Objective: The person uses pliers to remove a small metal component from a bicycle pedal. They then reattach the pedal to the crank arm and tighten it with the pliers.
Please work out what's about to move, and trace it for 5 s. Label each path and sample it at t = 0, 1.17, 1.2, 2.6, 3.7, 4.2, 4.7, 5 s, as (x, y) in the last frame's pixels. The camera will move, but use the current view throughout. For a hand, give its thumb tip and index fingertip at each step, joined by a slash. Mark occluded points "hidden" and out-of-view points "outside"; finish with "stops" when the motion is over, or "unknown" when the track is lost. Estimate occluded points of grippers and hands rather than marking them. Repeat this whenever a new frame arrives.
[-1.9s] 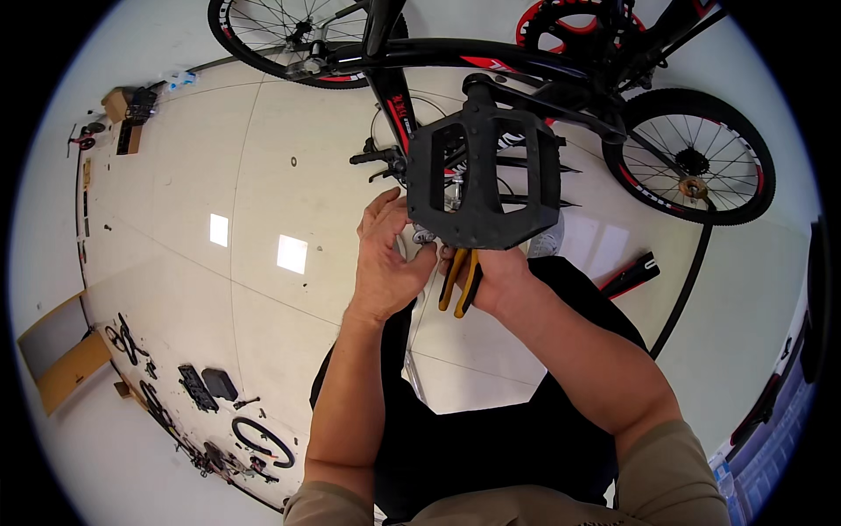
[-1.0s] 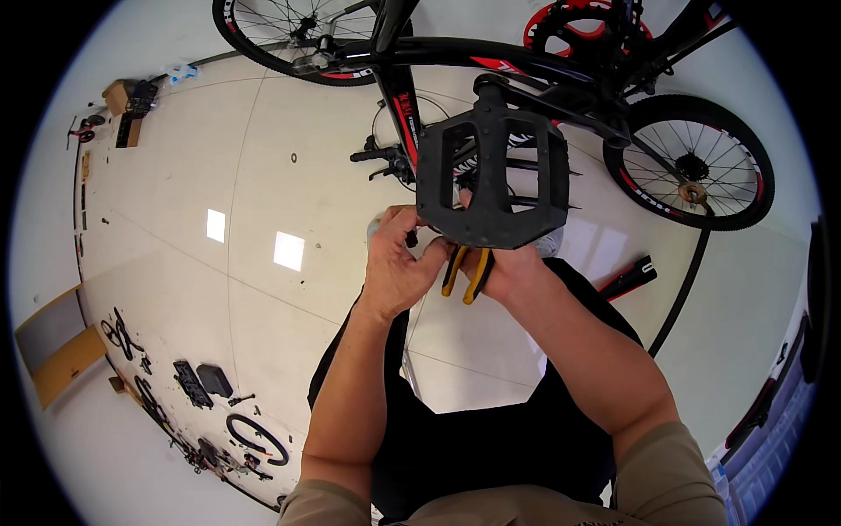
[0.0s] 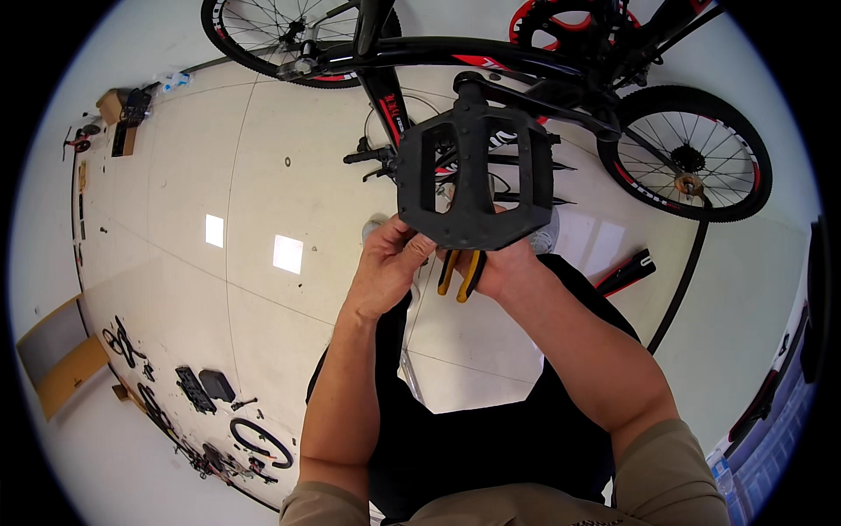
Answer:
yellow and black pliers: (463, 263) (462, 267) (462, 268) (514, 246) (516, 253) (522, 254) (503, 261) (507, 257)
silver metal brake caliper: (428, 250) (425, 258) (425, 258) (461, 234) (490, 222) (492, 228) (482, 228) (482, 226)
left hand: (435, 234)/(440, 226) (429, 236)/(433, 216) (430, 236)/(434, 216) (467, 234)/(460, 222) (496, 234)/(484, 222) (492, 240)/(486, 227) stops
right hand: (462, 197)/(452, 199) (450, 195)/(447, 212) (450, 196)/(446, 211) (503, 250)/(498, 241) (518, 286)/(512, 227) (528, 293)/(533, 234) (520, 296)/(515, 242) (519, 294)/(514, 238)

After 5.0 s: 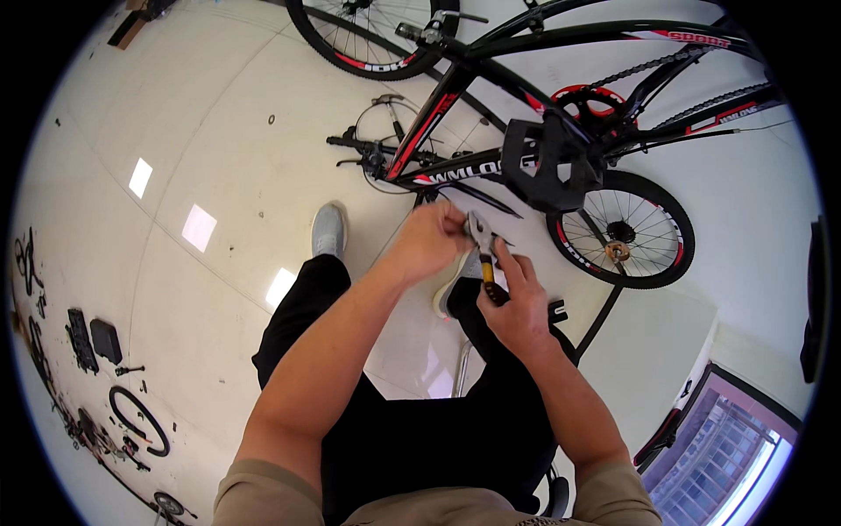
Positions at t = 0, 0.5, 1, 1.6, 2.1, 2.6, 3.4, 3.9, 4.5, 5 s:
yellow and black pliers: (486, 256) (495, 240) (459, 243) (461, 244) (474, 244) (486, 244) (480, 244) (496, 214) stops
silver metal brake caliper: (467, 227) (451, 231) (414, 220) (416, 226) (417, 221) (418, 213) (430, 213) (437, 213) (435, 217) (440, 207)
left hand: (471, 245)/(464, 230) (454, 232)/(449, 223) (415, 185)/(420, 202) (404, 173)/(415, 198) (391, 159)/(401, 159) (419, 179)/(427, 192) (421, 189)/(410, 186) (442, 198)/(462, 234) (441, 209)/(445, 243) (449, 208)/(467, 225)
right hand: (486, 291)/(500, 241) (486, 240)/(486, 236) (449, 209)/(451, 209) (457, 210)/(462, 206) (479, 206)/(477, 205) (491, 203)/(483, 201) (488, 207)/(484, 206) (481, 204)/(478, 208) (478, 205)/(477, 206) (489, 199)/(484, 199)

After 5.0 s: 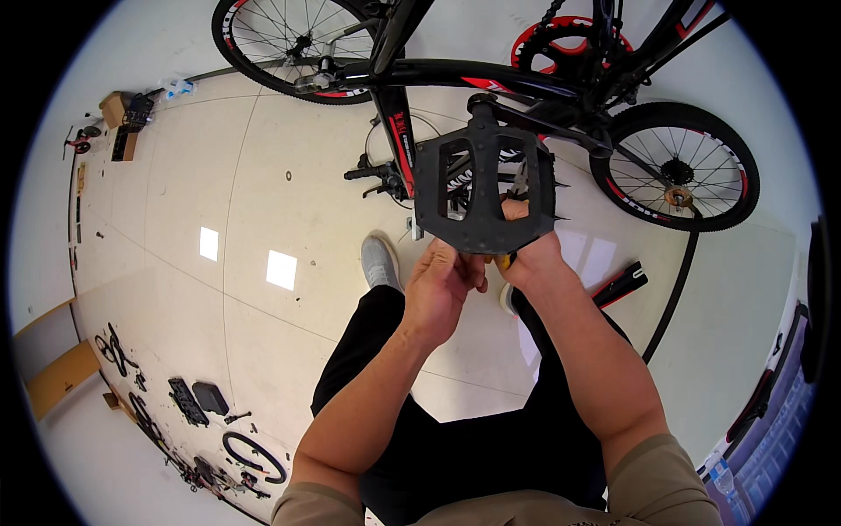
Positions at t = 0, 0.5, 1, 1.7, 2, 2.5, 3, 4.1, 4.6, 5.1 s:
yellow and black pliers: (513, 217) (517, 215) (519, 214) (510, 253) (514, 255) (527, 251) (530, 251) (521, 207) stops
silver metal brake caliper: (440, 233) (443, 231) (446, 225) (447, 233) (451, 232) (458, 218) (459, 224) (447, 219) (450, 222) (452, 224)
left hand: (446, 234)/(473, 245) (453, 236)/(473, 247) (456, 238)/(477, 251) (404, 226)/(430, 229) (410, 226)/(437, 230) (411, 213)/(439, 208) (444, 243)/(449, 218) (429, 232)/(431, 216) (439, 238)/(437, 215) (443, 243)/(439, 221)
right hand: (496, 201)/(490, 203) (495, 203)/(495, 207) (499, 202)/(496, 207) (507, 194)/(494, 197) (508, 195)/(502, 201) (515, 189)/(507, 198) (512, 192)/(509, 197) (484, 193)/(483, 195) (488, 193)/(489, 197) (490, 191)/(494, 196)

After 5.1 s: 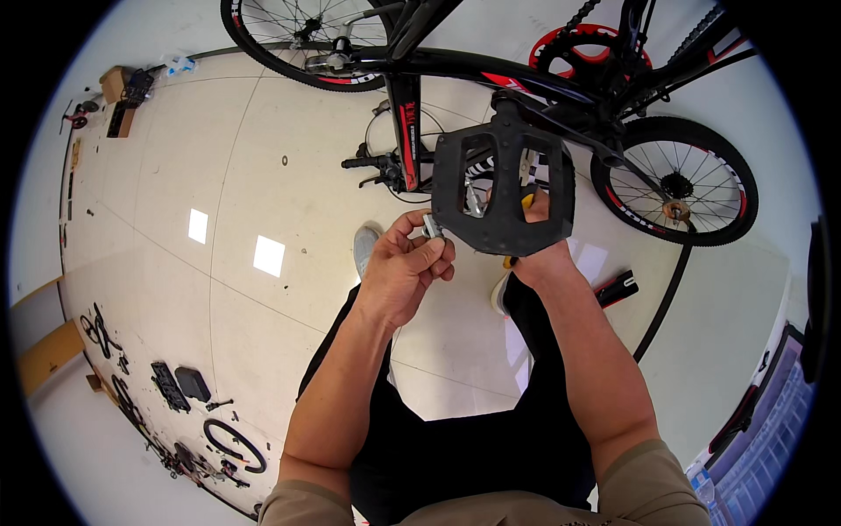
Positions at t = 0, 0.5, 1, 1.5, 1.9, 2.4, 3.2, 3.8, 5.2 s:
yellow and black pliers: (528, 205) (529, 204) (496, 215) (489, 260) (489, 260) (489, 256) (525, 310) (536, 310) (502, 314)
silver metal brake caliper: (453, 220) (454, 216) (447, 237) (451, 244) (448, 244) (441, 231) (409, 264) (460, 257) (448, 247)
left hand: (443, 238)/(440, 216) (451, 242)/(441, 210) (429, 255)/(398, 209) (471, 261)/(458, 227) (463, 260)/(449, 213) (441, 229)/(472, 240) (427, 239)/(437, 247) (484, 239)/(483, 245) (476, 234)/(477, 239)
right hand: (495, 189)/(498, 195) (499, 189)/(497, 199) (479, 209)/(483, 212) (474, 214)/(476, 212) (474, 214)/(478, 212) (491, 204)/(491, 205) (514, 300)/(513, 289) (526, 341)/(528, 324) (515, 362)/(520, 337)

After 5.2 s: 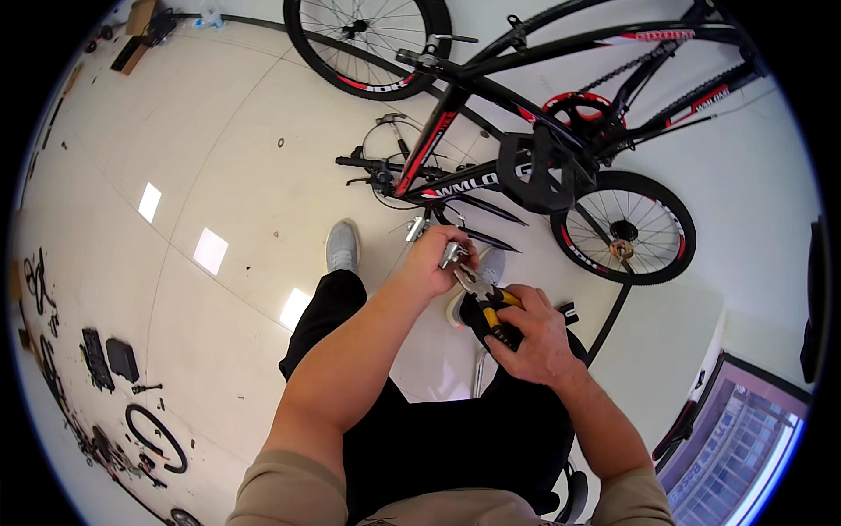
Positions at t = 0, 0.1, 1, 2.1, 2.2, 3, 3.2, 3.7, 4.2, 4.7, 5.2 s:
left hand: (464, 235)/(464, 239) (466, 233)/(465, 240) (466, 232)/(463, 235) (464, 237)/(466, 229) (464, 237)/(466, 228) (466, 218)/(467, 229) (470, 213)/(470, 228) (468, 211)/(470, 227) (468, 218)/(468, 227) (460, 239)/(463, 233) (476, 215)/(469, 229)
right hand: (496, 340)/(502, 318) (501, 337)/(506, 316) (510, 326)/(514, 307) (507, 322)/(507, 304) (507, 322)/(507, 304) (508, 323)/(496, 313) (513, 317)/(497, 307) (516, 320)/(496, 308) (508, 325)/(495, 317) (516, 322)/(507, 314) (512, 320)/(510, 304)

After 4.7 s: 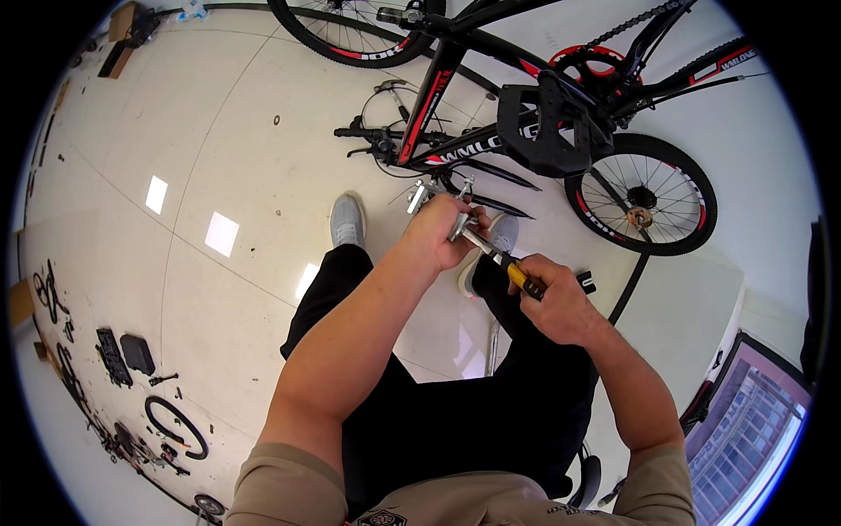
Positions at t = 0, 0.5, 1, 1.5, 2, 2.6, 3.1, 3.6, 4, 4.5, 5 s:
yellow and black pliers: (506, 263) (503, 259) (503, 256) (505, 262) (509, 254) (498, 247) (500, 243) (500, 244) (499, 257) (516, 244) (495, 245)
silver metal brake caliper: (442, 204) (440, 208) (437, 206) (437, 205) (435, 209) (434, 209) (433, 209) (432, 207) (434, 204) (454, 227) (391, 159)
left hand: (466, 207)/(469, 201) (481, 180)/(474, 196) (479, 182)/(468, 197) (478, 201)/(470, 204) (472, 201)/(470, 203) (468, 200)/(468, 202) (467, 197)/(466, 199) (465, 203)/(463, 202) (469, 201)/(465, 198) (480, 223)/(479, 227) (394, 146)/(423, 159)
right hand: (527, 297)/(518, 288) (524, 294)/(521, 277) (523, 292)/(522, 274) (529, 298)/(518, 292) (532, 295)/(529, 276) (522, 292)/(519, 266) (528, 275)/(525, 254) (522, 272)/(528, 267) (521, 296)/(516, 278) (507, 271)/(502, 264) (485, 258)/(477, 255)

